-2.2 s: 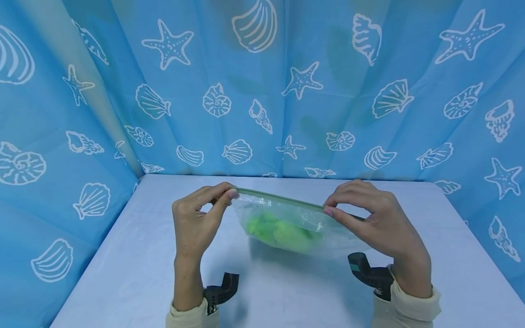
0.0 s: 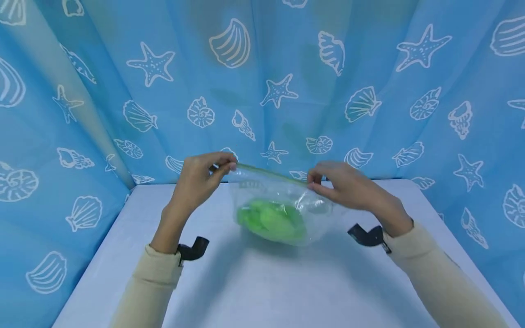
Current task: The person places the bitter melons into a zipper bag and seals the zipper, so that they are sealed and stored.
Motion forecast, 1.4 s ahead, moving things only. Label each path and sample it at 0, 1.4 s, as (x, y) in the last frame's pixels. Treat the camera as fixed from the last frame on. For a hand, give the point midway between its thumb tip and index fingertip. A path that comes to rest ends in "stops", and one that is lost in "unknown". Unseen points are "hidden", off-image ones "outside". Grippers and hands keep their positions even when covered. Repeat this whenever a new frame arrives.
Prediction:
clear zipper bag containing green bitter melons: (279, 208) (264, 168)
left hand: (241, 166) (224, 122)
right hand: (311, 188) (322, 133)

